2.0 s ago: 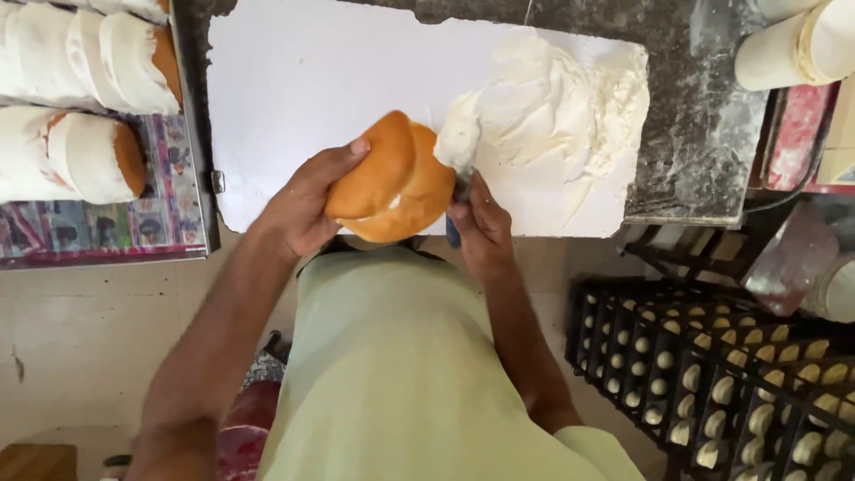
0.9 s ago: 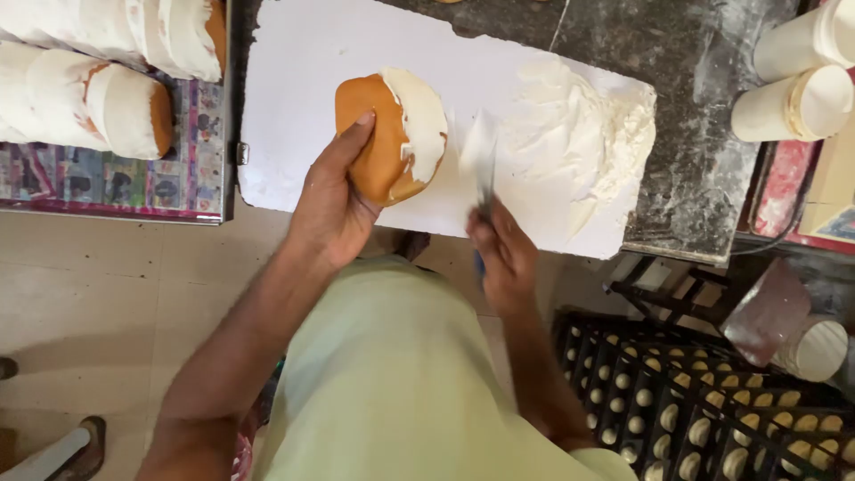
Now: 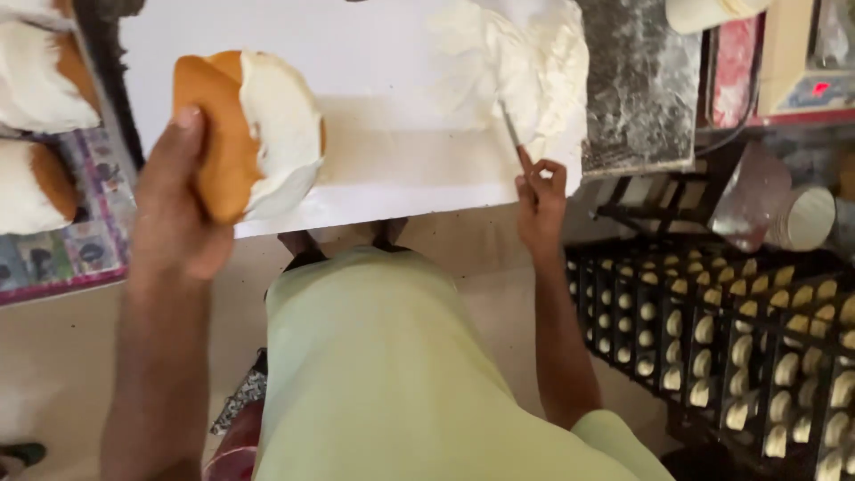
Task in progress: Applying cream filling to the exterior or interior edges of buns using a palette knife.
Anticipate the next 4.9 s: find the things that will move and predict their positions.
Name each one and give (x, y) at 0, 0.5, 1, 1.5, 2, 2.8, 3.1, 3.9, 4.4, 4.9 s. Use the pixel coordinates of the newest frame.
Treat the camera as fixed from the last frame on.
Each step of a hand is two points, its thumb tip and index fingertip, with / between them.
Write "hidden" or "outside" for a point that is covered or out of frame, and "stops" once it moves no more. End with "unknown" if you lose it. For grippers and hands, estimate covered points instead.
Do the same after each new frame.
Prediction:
golden cream-filled bun: (248, 136) (267, 163) (303, 203) (289, 165) (302, 140) (265, 142) (278, 194) (290, 232) (257, 168) (263, 238)
blue-handled palette knife: (518, 147) (485, 202) (427, 183) (408, 169) (438, 202) (398, 225) (416, 180) (392, 136) (421, 249) (365, 205)
left hand: (185, 114)/(231, 89) (213, 130)/(266, 121) (269, 165)/(326, 159) (278, 136)/(313, 123) (228, 113)/(286, 99) (174, 126)/(232, 101) (210, 139)/(280, 145) (251, 179)/(313, 172) (210, 114)/(261, 133) (208, 173)/(293, 169)
right hand: (518, 178)/(519, 163) (501, 228)/(495, 216) (442, 210)/(433, 189) (443, 199)/(416, 169) (444, 227)/(418, 195) (417, 218)/(391, 220) (417, 219)/(406, 192) (418, 183)/(398, 163) (446, 239)/(411, 233) (374, 221)/(361, 196)

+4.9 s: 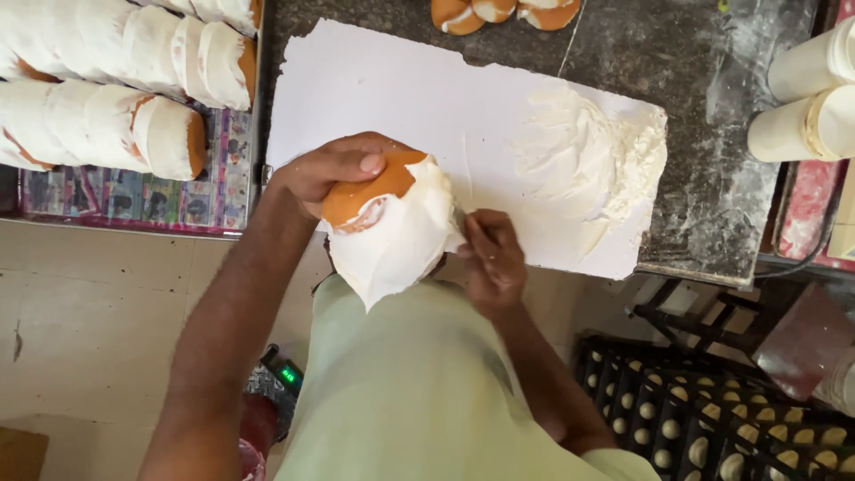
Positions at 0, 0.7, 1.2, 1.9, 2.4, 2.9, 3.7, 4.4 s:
golden cream-filled bun: (387, 223) (405, 185) (426, 166) (404, 145) (385, 114) (394, 132) (413, 137) (393, 156)
blue-handled palette knife: (464, 227) (499, 201) (536, 214) (503, 214) (465, 212) (474, 202) (452, 187) (496, 197)
left hand: (375, 159)/(427, 179) (412, 137)/(430, 158) (388, 114)/(426, 119) (350, 104)/(392, 114) (374, 149)/(382, 114) (434, 179)/(409, 145) (438, 174)/(385, 117) (341, 135)/(383, 114)
right hand: (464, 244)/(465, 218) (516, 234)/(506, 201) (515, 247)/(509, 225) (513, 219)/(503, 201) (459, 235)/(470, 202) (472, 231)/(477, 179) (456, 211)/(453, 179) (498, 218)/(486, 191)

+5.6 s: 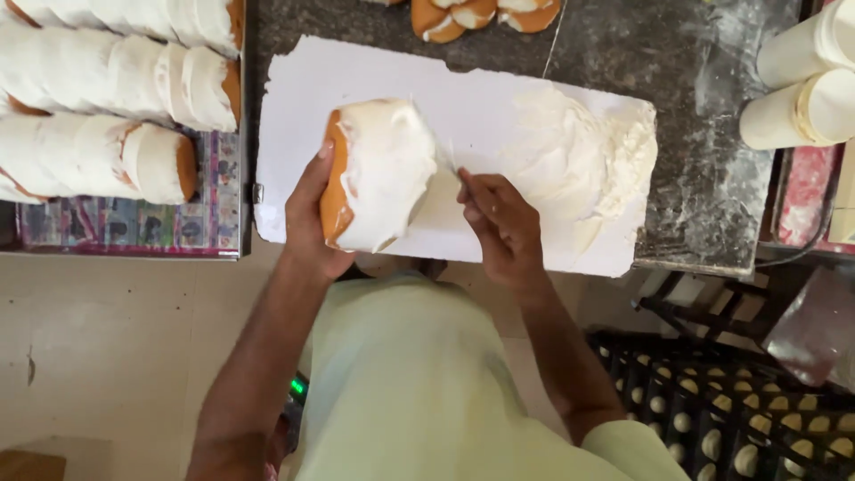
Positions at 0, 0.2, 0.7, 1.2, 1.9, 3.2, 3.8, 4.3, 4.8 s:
golden cream-filled bun: (378, 174) (338, 143) (311, 130) (342, 161) (365, 148) (185, 195) (195, 173) stops
blue-handled palette knife: (461, 176) (467, 214) (446, 208) (426, 187) (411, 195) (464, 211) (463, 217) (459, 217) (428, 203)
left hand: (324, 149)/(370, 123) (291, 146)/(323, 115) (318, 170)/(305, 131) (395, 190)/(338, 162) (394, 185)/(328, 149) (220, 209)/(175, 218) (232, 220)/(177, 226) (273, 180)/(208, 164) (339, 214)/(310, 154)
right hand: (474, 208)/(470, 178) (475, 222)/(461, 205) (449, 238)/(450, 205) (425, 222)/(423, 171) (417, 219)/(408, 188) (469, 239)/(468, 210) (468, 237)/(465, 210) (465, 242)/(463, 214) (436, 223)/(431, 187)

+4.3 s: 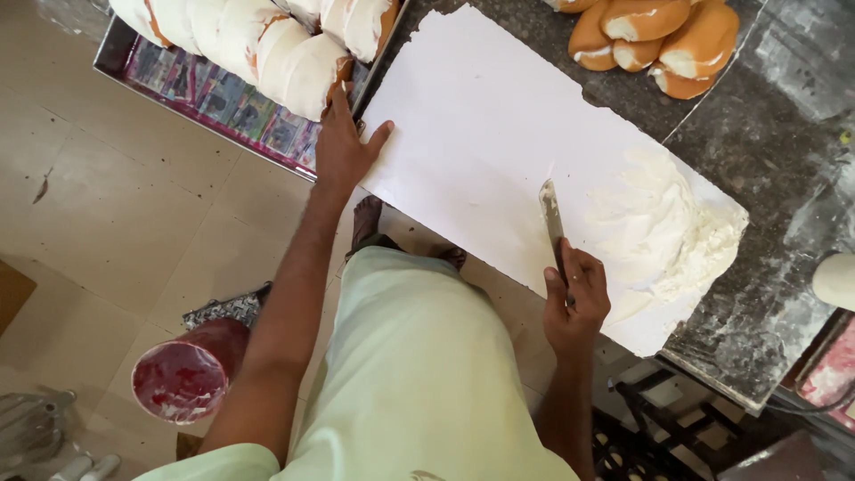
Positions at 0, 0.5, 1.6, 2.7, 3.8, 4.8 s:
golden cream-filled bun: hidden hidden hidden (537, 191) (525, 202) (526, 204)
blue-handled palette knife: (557, 243) (542, 217) (630, 341) (604, 231) (577, 272) (590, 248)
left hand: (391, 123)/(343, 80) (452, 187)/(466, 121) (630, 56)/(624, 42) (519, 157)/(540, 166) (523, 173)/(542, 190) (534, 158)/(562, 179)
right hand: (549, 268)/(564, 242) (539, 239)/(553, 204) (605, 358)/(625, 343) (585, 263)/(581, 234) (573, 293)/(580, 277) (580, 276)/(593, 247)

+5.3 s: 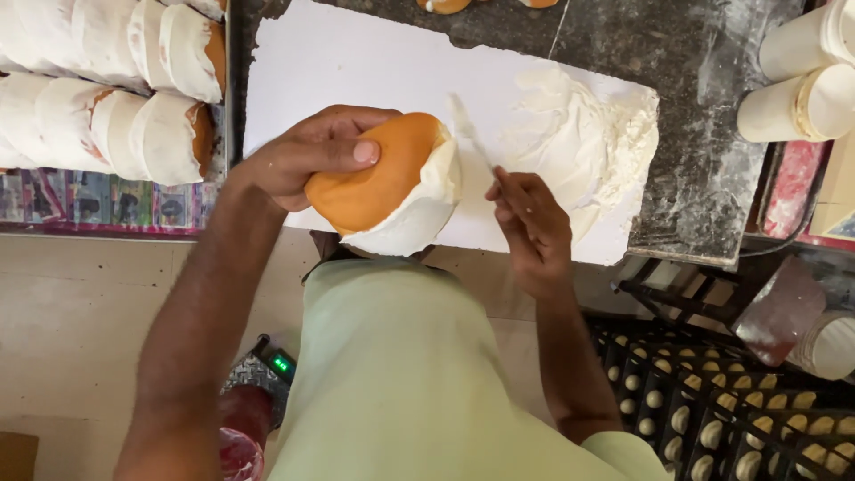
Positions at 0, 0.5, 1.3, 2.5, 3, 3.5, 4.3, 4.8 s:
golden cream-filled bun: (383, 183) (392, 129) (380, 109) (402, 151) (396, 151) (383, 176) (375, 202) (370, 196)
blue-handled palette knife: (492, 171) (483, 219) (464, 234) (507, 165) (483, 166) (497, 189) (494, 175) (474, 206)
left hand: (371, 148)/(420, 142) (357, 102)/(388, 98) (351, 105)/(362, 71) (349, 110)/(397, 100) (344, 117)/(391, 100) (341, 109)/(394, 118) (350, 149)/(411, 154) (343, 141)/(407, 146)
right hand: (504, 207)/(501, 172) (503, 234)/(479, 207) (484, 231)/(466, 222) (485, 218)/(487, 185) (490, 199)/(493, 170) (488, 228)/(490, 200) (505, 204)/(501, 176) (482, 228)/(481, 199)

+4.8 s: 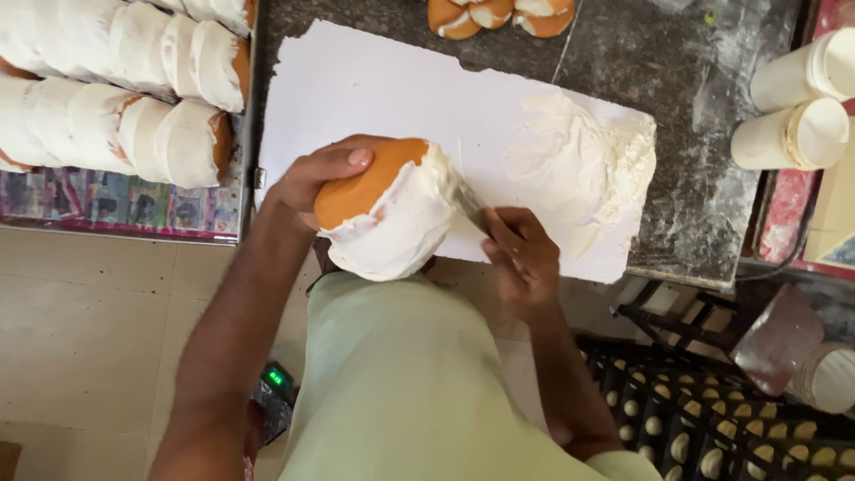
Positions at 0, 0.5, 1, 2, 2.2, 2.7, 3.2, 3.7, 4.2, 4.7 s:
golden cream-filled bun: (385, 207) (388, 213) (413, 153) (417, 172) (394, 150) (370, 116) (386, 144) (404, 140) (391, 122) (212, 159)
blue-handled palette knife: (482, 220) (500, 179) (509, 214) (514, 194) (497, 222) (471, 221) (464, 196) (456, 168) (435, 216) (485, 219)
left hand: (363, 155)/(420, 162) (368, 162)/(425, 169) (396, 120)/(419, 134) (372, 131)/(418, 123) (342, 126)/(385, 104) (361, 156)/(363, 119) (426, 185)/(409, 164) (432, 178)/(376, 126) (411, 158)/(368, 102) (245, 182)/(188, 150)
right hand: (489, 242)/(489, 214) (506, 214)/(505, 182) (526, 243)/(506, 202) (497, 234)/(499, 208) (508, 232)/(495, 210) (471, 246)/(478, 213) (460, 231)/(471, 179) (459, 207)/(462, 164) (455, 232)/(431, 205) (482, 249)/(483, 217)

